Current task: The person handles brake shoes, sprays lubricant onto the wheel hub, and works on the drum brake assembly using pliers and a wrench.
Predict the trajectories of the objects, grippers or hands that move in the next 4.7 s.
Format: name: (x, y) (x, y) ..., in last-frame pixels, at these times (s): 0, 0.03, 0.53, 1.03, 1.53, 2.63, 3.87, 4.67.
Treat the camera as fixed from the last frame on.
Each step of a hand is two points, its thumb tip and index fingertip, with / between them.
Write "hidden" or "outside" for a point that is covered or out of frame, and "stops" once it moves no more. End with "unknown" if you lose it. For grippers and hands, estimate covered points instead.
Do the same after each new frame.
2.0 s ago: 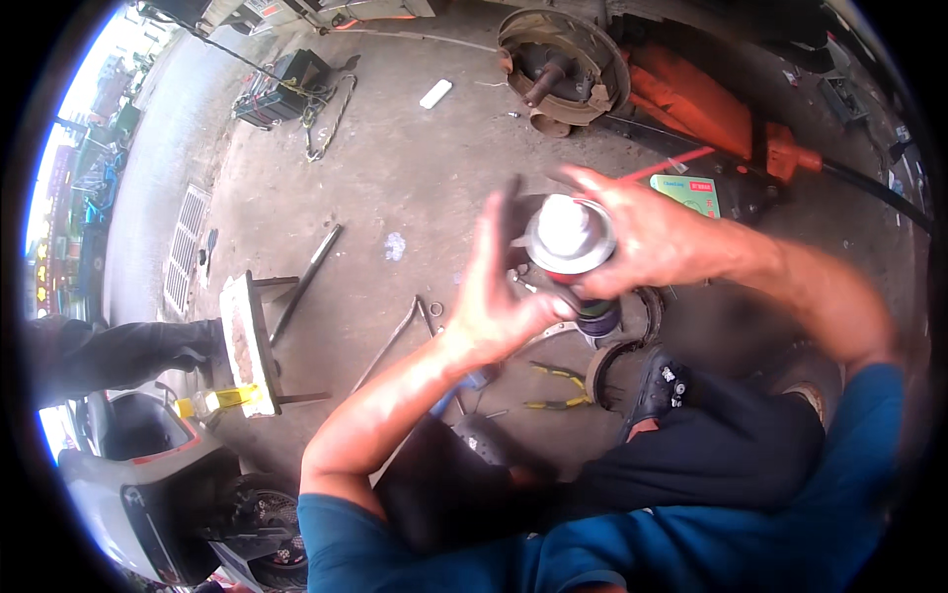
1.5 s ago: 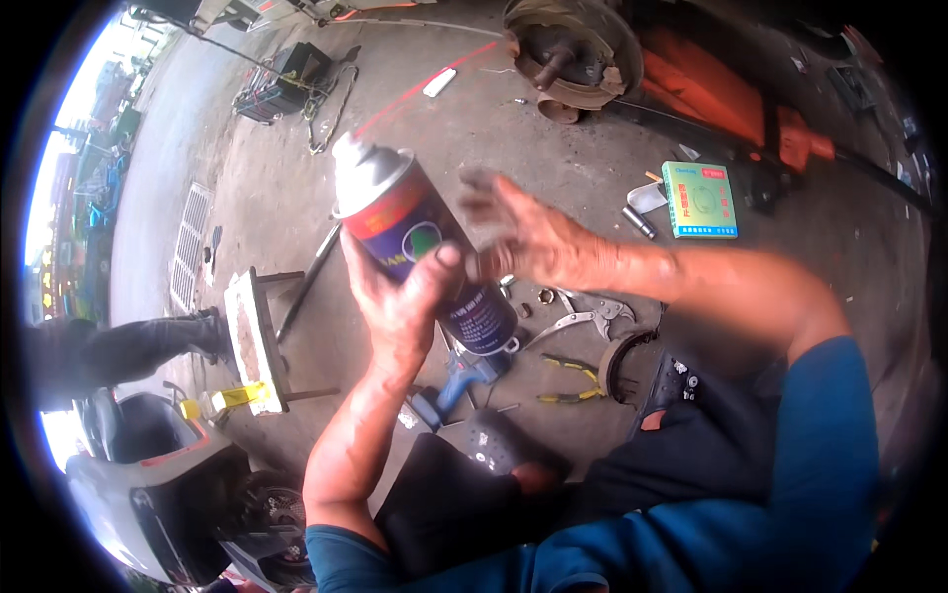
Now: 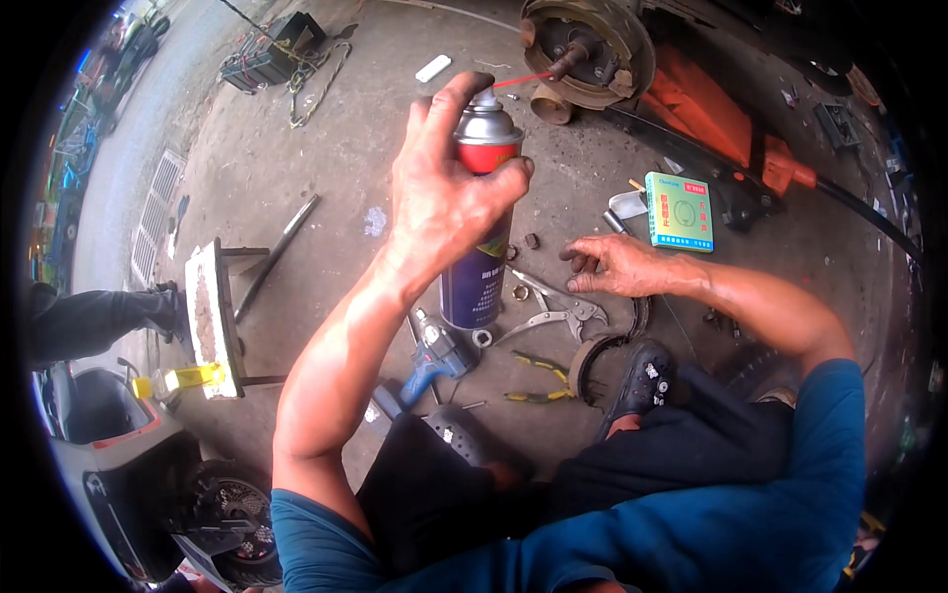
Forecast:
blue and red spray can with red straw: (478, 215) (479, 215) (476, 212) (478, 210) (481, 208) (485, 202) (479, 206) (529, 225)
right hand: (574, 288)/(570, 255) (574, 289)/(571, 256) (577, 289)/(573, 254) (579, 293)/(575, 257) (579, 295)/(575, 261) (581, 300)/(576, 265) (583, 304)/(577, 267) (577, 296)/(571, 226)

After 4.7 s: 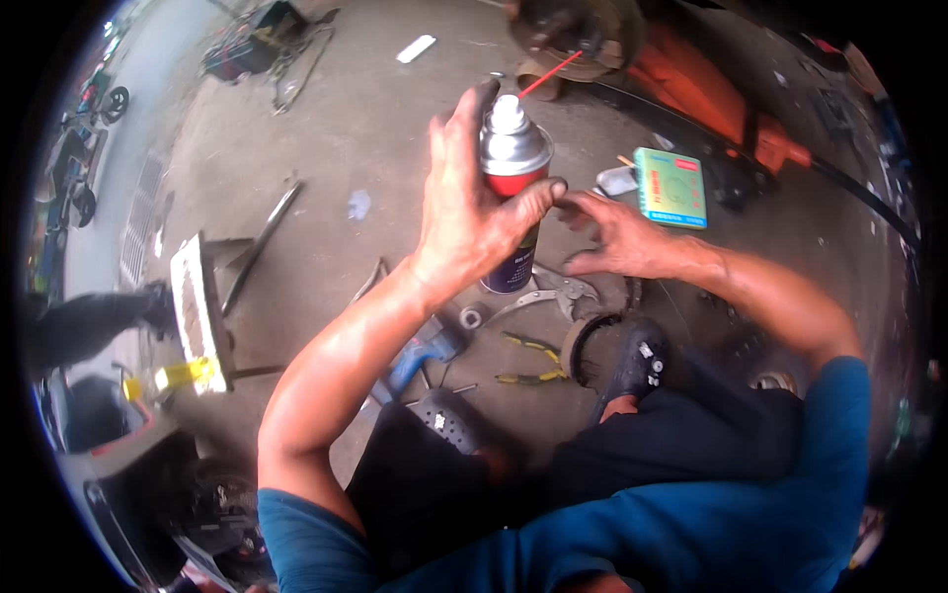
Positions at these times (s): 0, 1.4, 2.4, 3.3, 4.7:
blue and red spray can with red straw: (511, 205) (776, 301) stops
left hand: (542, 187)/(479, 89) (458, 228)/(446, 201) unknown
right hand: (562, 274)/(553, 202) (753, 310)/(752, 322) outside outside unknown

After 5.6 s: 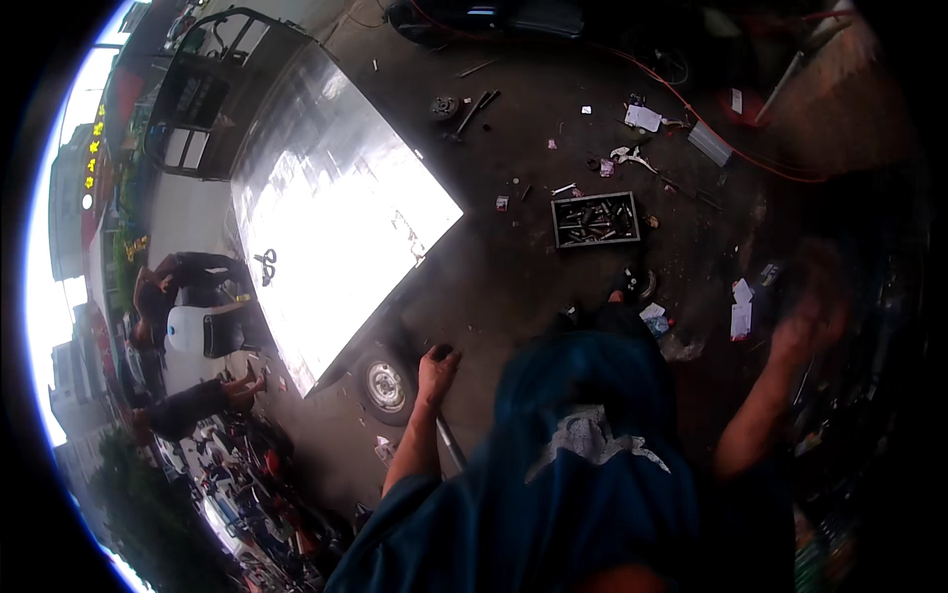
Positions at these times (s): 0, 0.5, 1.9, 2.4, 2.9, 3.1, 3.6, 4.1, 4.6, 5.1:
brown-handled long-nose pliers: hidden hidden hidden hidden hidden hidden (463, 148) (451, 88) (429, 72) (544, 139)
left hand: (458, 353)/(453, 348) (480, 363)/(480, 363) (456, 181)/(449, 196) (435, 147)/(428, 161) (389, 148)/(368, 163) (380, 151)/(359, 174) (391, 147)/(357, 145) (396, 145)/(376, 153) (437, 60)/(437, 71) (549, 103)/(546, 126)
right hand: (800, 290)/(810, 258) (543, 172)/(460, 32) (512, 48)/(511, 44) (529, 48)/(532, 42) (500, 97)/(499, 98) (476, 127)/(472, 130) (471, 144)/(470, 143) (458, 84)/(451, 85) (417, 69)/(418, 80) (465, 157)/(441, 173)

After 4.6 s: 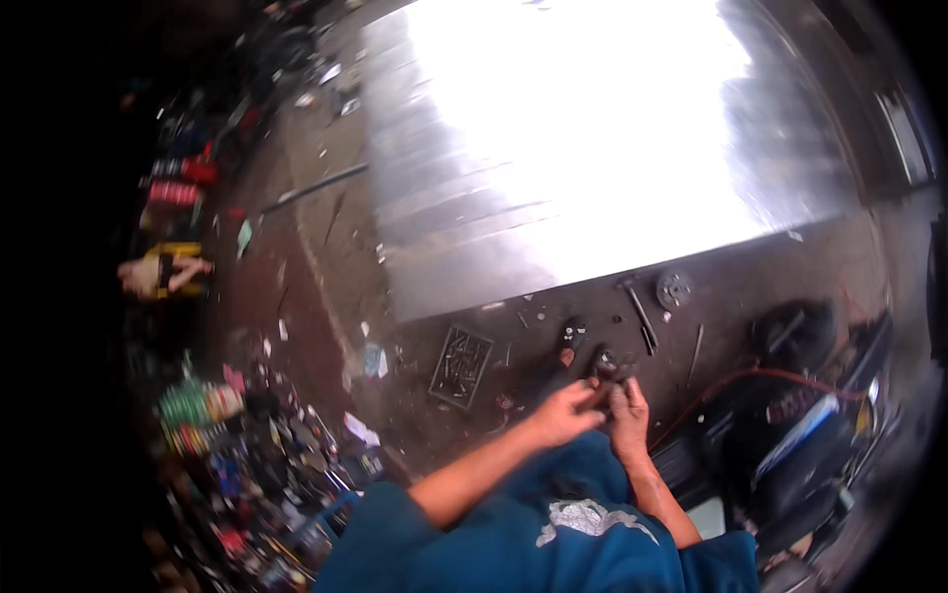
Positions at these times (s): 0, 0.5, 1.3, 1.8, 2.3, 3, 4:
brown-handled long-nose pliers: (601, 393) (449, 428) hidden hidden hidden (238, 166) (275, 78)
left hand: (600, 417)/(604, 396) (467, 461)/(462, 438) (391, 468)/(391, 464) (320, 426)/(320, 425) (263, 373)/(263, 373) (231, 177)/(237, 171) (269, 84)/(273, 83)
right hand: (616, 385)/(607, 372) (474, 356)/(482, 317) (510, 339)/(525, 277) (352, 241)/(369, 233) (284, 224)/(299, 217) (288, 232)/(298, 232) (328, 110)/(337, 120)

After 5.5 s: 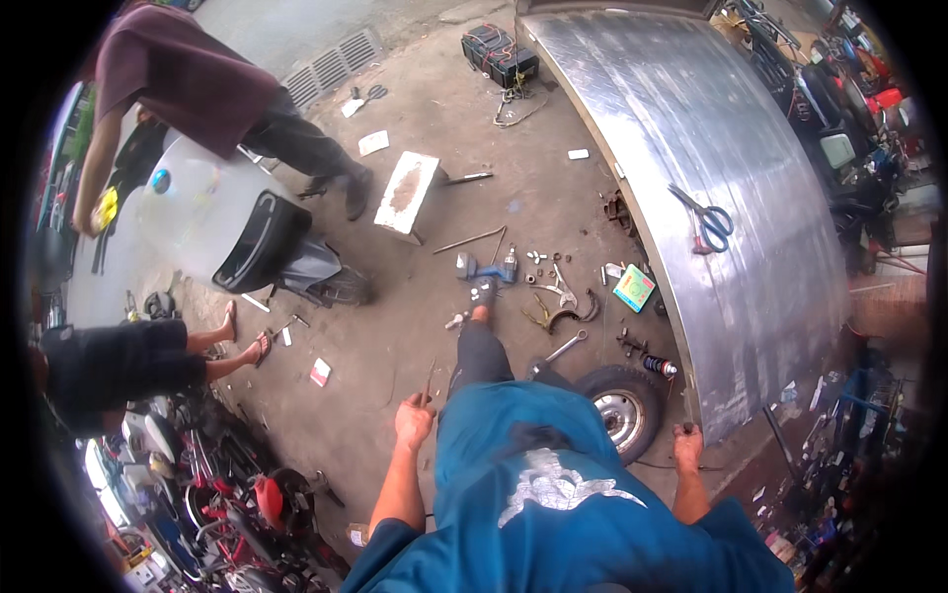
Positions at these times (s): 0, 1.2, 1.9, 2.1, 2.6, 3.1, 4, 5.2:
brown-handled long-nose pliers: (427, 388) (433, 347) (564, 227) (576, 218) (588, 214) stops
left hand: (434, 412)/(430, 399) (422, 367)/(420, 364) (547, 237)/(556, 233) (560, 230)/(572, 226) (573, 225)/(585, 218) stops
right hand: (678, 426)/(690, 423) (543, 401)/(533, 406) (577, 221)/(566, 224) (587, 213)/(579, 216) (600, 210)/(595, 208) stops

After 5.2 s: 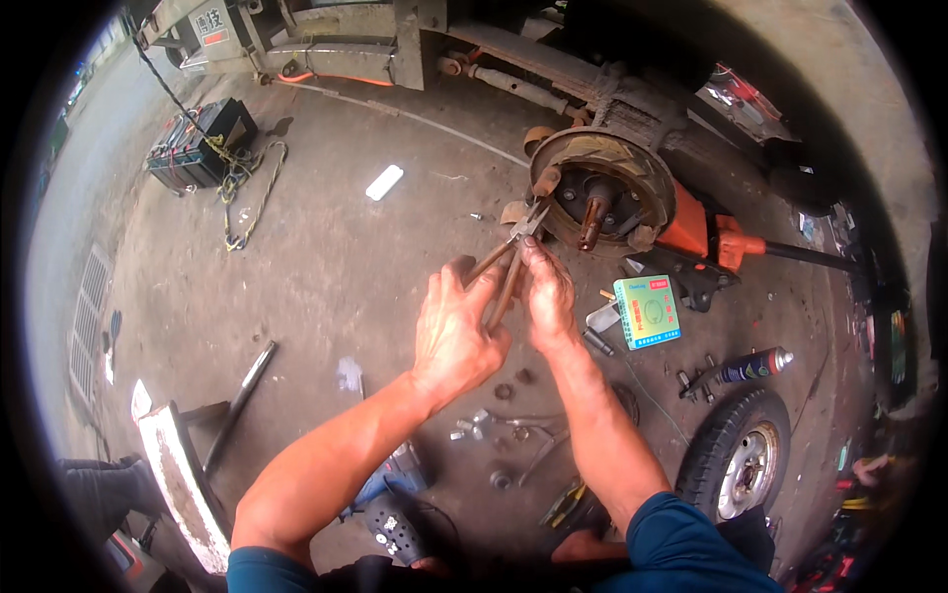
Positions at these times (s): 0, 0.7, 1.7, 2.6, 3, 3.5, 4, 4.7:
right hand: (533, 237)/(508, 238) (534, 234)/(508, 221) (535, 231)/(511, 221) (544, 225)/(521, 218) (547, 219)/(526, 214) (538, 214)/(520, 224) (542, 210)/(522, 219) (543, 210)/(522, 213)

